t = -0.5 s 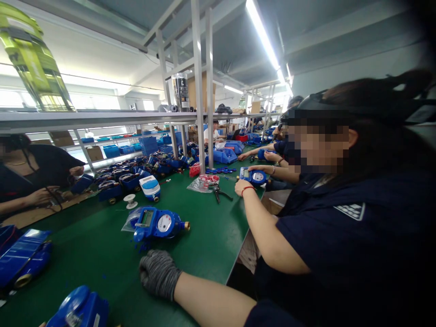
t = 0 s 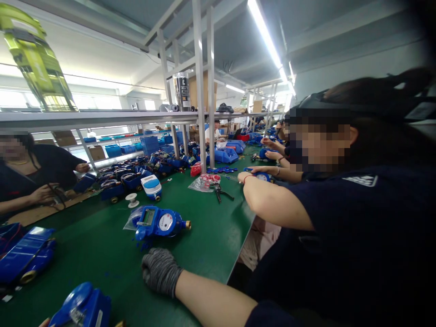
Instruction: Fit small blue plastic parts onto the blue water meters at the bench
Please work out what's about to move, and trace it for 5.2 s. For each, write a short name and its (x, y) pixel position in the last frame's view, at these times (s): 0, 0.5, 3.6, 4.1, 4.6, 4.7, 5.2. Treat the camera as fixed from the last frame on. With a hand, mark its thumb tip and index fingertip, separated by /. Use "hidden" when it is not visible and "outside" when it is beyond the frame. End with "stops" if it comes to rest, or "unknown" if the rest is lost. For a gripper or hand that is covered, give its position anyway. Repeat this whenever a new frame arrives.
blue water meter: (159, 223) (159, 223) (156, 224) (186, 230) outside outside outside
right hand: (142, 274)/(143, 268) (134, 282)/(131, 283) (145, 220)/(148, 202) (192, 222)/(186, 212) (141, 307)/(131, 300) (155, 260)/(151, 255) (134, 243)/(131, 236)

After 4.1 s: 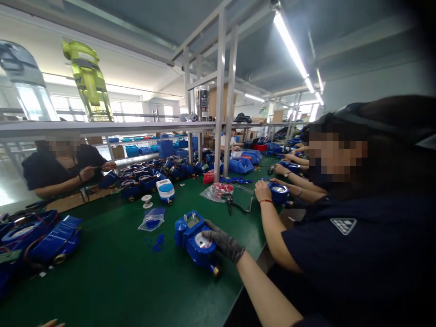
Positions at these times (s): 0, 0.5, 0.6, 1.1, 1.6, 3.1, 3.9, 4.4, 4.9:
blue water meter: (196, 238) outside outside outside outside outside outside outside outside
right hand: (204, 232)/(198, 220) (153, 308)/(144, 298) (166, 263)/(162, 258) (146, 242)/(144, 236) (168, 247)/(164, 243) outside outside/(145, 307) outside/(137, 299) (141, 267)/(138, 259)

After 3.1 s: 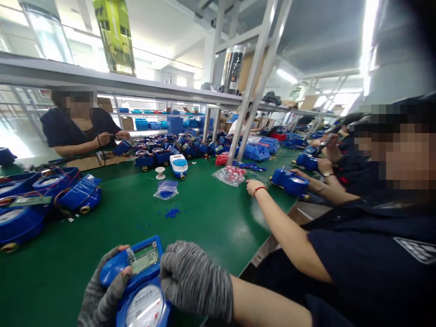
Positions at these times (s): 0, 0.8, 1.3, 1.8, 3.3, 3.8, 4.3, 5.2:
blue water meter: (140, 286) (138, 274) (140, 295) (140, 295) (132, 266) (133, 265) (131, 270) (132, 272)
right hand: (160, 282)/(164, 281) (158, 285)/(164, 262) (161, 277)/(158, 255) (157, 230)/(154, 222) (127, 305)/(115, 307) (100, 318)/(77, 317) (102, 326)/(109, 290) (111, 324)/(119, 307)

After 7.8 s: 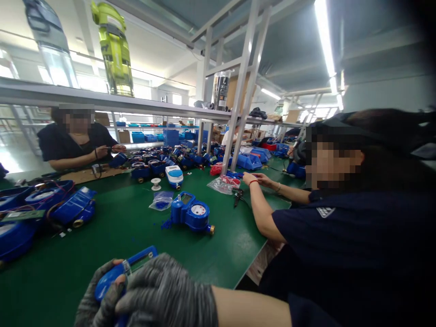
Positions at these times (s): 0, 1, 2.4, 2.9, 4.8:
blue water meter: (128, 277) (116, 302) (116, 307) (117, 307) hidden
left hand: (125, 270)/(118, 260) (106, 269)/(111, 255) (107, 272)/(113, 252) (107, 274)/(112, 252) unknown
right hand: (139, 299)/(135, 271) (180, 224)/(177, 219) (148, 255)/(147, 257) (147, 259)/(144, 257) (168, 214)/(170, 210)

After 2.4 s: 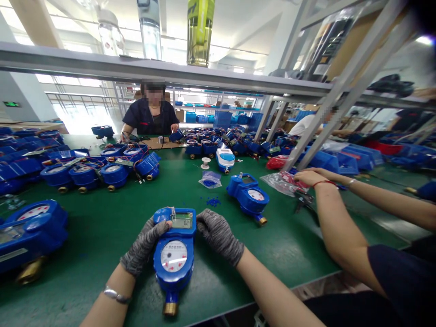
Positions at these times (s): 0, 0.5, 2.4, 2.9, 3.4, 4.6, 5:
blue water meter: (174, 247) (175, 248) hidden hidden (167, 243) stops
right hand: (198, 222)/(196, 223) (198, 225)/(195, 222) (216, 194)/(218, 191) (211, 229)/(211, 224) (211, 226)/(209, 225) (192, 237)/(189, 235) (190, 242)/(187, 233)

